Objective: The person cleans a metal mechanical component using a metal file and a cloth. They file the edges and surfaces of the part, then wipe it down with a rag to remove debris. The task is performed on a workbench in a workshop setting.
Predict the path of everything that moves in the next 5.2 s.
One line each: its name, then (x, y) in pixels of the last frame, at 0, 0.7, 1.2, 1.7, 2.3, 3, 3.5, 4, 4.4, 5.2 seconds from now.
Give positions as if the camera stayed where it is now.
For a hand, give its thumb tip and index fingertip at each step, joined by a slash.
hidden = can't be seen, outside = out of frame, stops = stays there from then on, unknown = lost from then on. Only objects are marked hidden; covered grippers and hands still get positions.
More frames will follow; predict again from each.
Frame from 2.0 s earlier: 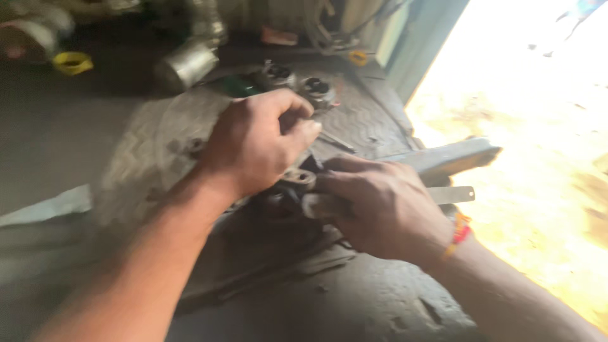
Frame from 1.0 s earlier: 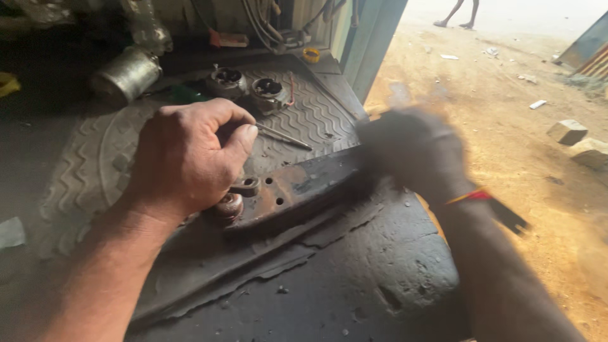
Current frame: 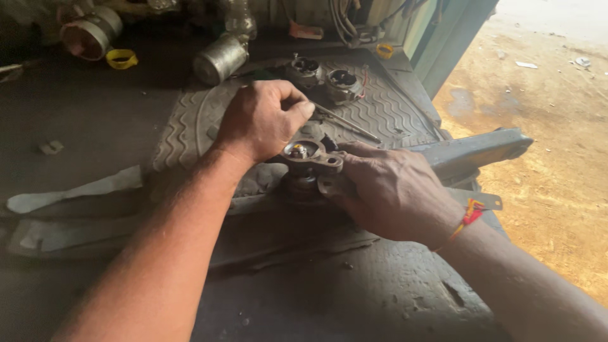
metal arm with pivot joint: (427, 160) (413, 164) (361, 176) (369, 169) (373, 170) (364, 173) (381, 151) (366, 155) (367, 157) (392, 152)
flat metal file blade: (461, 198) (424, 196) (441, 176) (461, 153) (464, 155) (510, 174) (489, 146) (481, 167) (489, 157) (493, 166)
blue-grey cloth rag: (333, 149) (365, 183) (388, 163) (399, 145) (398, 145) (390, 163) (426, 122) (411, 123) (402, 142) (326, 250)
left hand: (308, 105)/(302, 106) (306, 101)/(297, 105) (306, 114)/(308, 112) (303, 151)/(301, 138) (309, 151)/(296, 140) (341, 166)/(335, 131) (342, 132)/(328, 123) (332, 110)/(311, 122) (333, 114)/(316, 117) (336, 120)/(317, 126)
right hand: (330, 192)/(348, 183) (318, 262)/(295, 211) (400, 152)/(389, 154) (397, 128)/(408, 122) (402, 132)/(409, 127) (404, 146)/(387, 143) (430, 110)/(426, 112) (427, 137)/(406, 131) (418, 138)/(398, 141) (357, 311)/(352, 290)

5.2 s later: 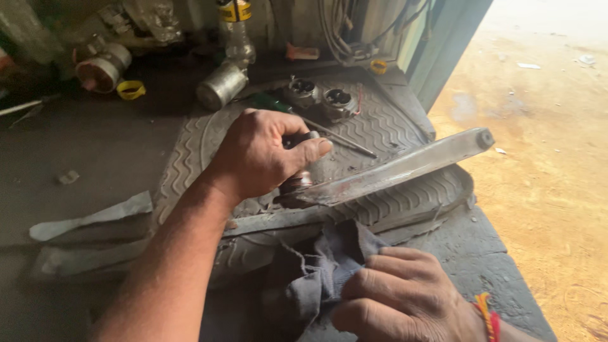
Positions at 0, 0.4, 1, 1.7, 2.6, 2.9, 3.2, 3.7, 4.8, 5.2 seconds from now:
metal arm with pivot joint: (385, 174) (380, 177) (373, 178) (370, 179) (367, 175) (369, 174) (371, 176) (369, 182) (342, 190) (340, 189)
flat metal file blade: (481, 189) (483, 196) (450, 202) (449, 191) (455, 171) (448, 175) (461, 181) (486, 166) (504, 165) (505, 158)
right hand: (355, 340)/(348, 319) (382, 243)/(359, 225) (380, 216)/(360, 198) (372, 212)/(358, 200) (377, 204)/(357, 191) (356, 205)/(345, 204) (391, 200)/(373, 189) (417, 175)/(407, 160) (377, 188)/(362, 181) (376, 189)/(363, 184)

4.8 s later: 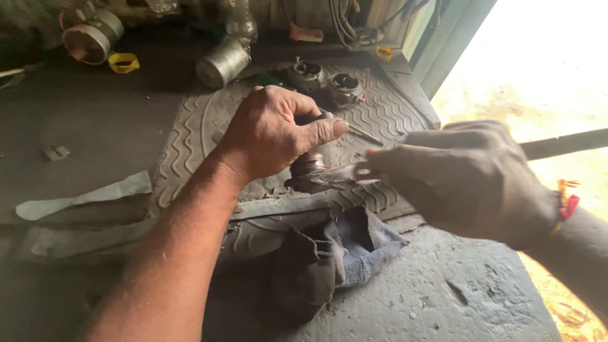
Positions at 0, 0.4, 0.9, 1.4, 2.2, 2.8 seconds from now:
metal arm with pivot joint: (351, 175) (350, 173) (360, 170) (351, 173) (323, 178) (351, 173)
flat metal file blade: (523, 152) (523, 145) (528, 145) (508, 145) (488, 153) (511, 155)
right hand: (389, 173)/(373, 165) (387, 174)/(373, 169) (393, 159)/(385, 165) (378, 170)/(369, 166) (357, 169)/(344, 167) (383, 169)/(383, 166)

